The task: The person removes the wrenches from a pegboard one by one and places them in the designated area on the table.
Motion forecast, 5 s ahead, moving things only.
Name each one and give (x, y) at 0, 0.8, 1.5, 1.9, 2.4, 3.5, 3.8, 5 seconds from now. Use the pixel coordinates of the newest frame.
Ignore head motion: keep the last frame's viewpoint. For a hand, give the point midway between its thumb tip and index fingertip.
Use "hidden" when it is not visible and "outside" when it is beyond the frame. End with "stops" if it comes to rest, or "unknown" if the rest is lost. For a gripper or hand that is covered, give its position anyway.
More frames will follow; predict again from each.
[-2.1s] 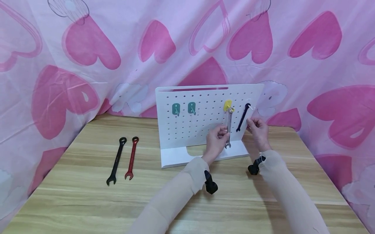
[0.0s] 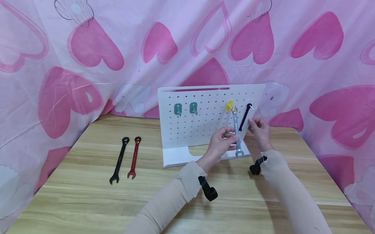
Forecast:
silver wrench: (237, 132) (231, 135) (224, 142) (218, 144) (210, 147) (192, 152) (187, 152) (161, 154)
left hand: (239, 133) (233, 138) (225, 144) (220, 146) (211, 150) (193, 155) (187, 154) (160, 156)

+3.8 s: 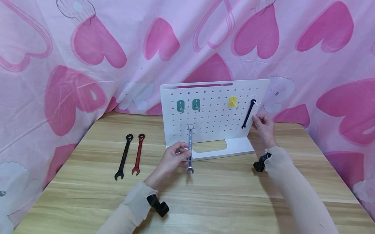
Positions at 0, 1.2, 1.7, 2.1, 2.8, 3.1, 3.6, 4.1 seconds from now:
silver wrench: (190, 149) (164, 151) (153, 151) (144, 150) (127, 151) (122, 152) (114, 153) (113, 154)
left hand: (190, 151) (164, 153) (152, 152) (143, 152) (128, 151) (122, 152) (116, 153) (112, 155)

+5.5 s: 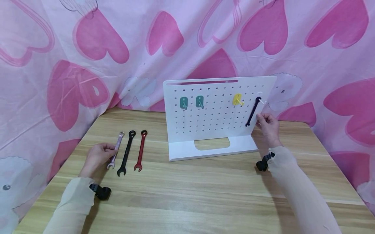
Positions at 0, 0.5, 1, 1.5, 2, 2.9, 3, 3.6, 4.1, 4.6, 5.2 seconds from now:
left hand: (115, 151) (114, 152) (114, 147) (146, 139) (174, 142) (214, 136) (217, 135) (232, 130) (238, 127) (242, 123) (245, 121)

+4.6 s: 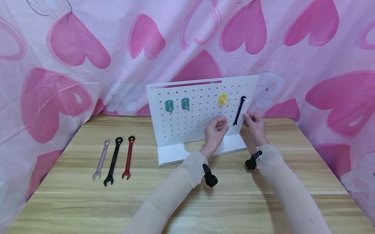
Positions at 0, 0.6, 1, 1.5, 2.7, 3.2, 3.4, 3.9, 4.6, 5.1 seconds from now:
left hand: (229, 122) (232, 121) (235, 119) (237, 119) (241, 118) (242, 118) stops

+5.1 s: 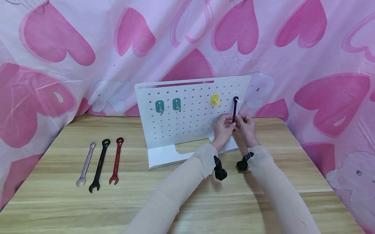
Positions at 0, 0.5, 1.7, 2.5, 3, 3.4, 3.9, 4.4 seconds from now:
dark purple wrench: (234, 113) (236, 117) (241, 122) (245, 123) (237, 130) (228, 137) (215, 142) (199, 149)
left hand: (236, 120) (238, 123) (244, 128) (247, 127) (240, 135) (230, 141) (216, 147) (201, 154)

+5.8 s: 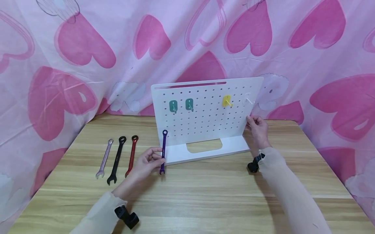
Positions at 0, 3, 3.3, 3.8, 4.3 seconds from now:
dark purple wrench: (163, 152) hidden (95, 156) stops

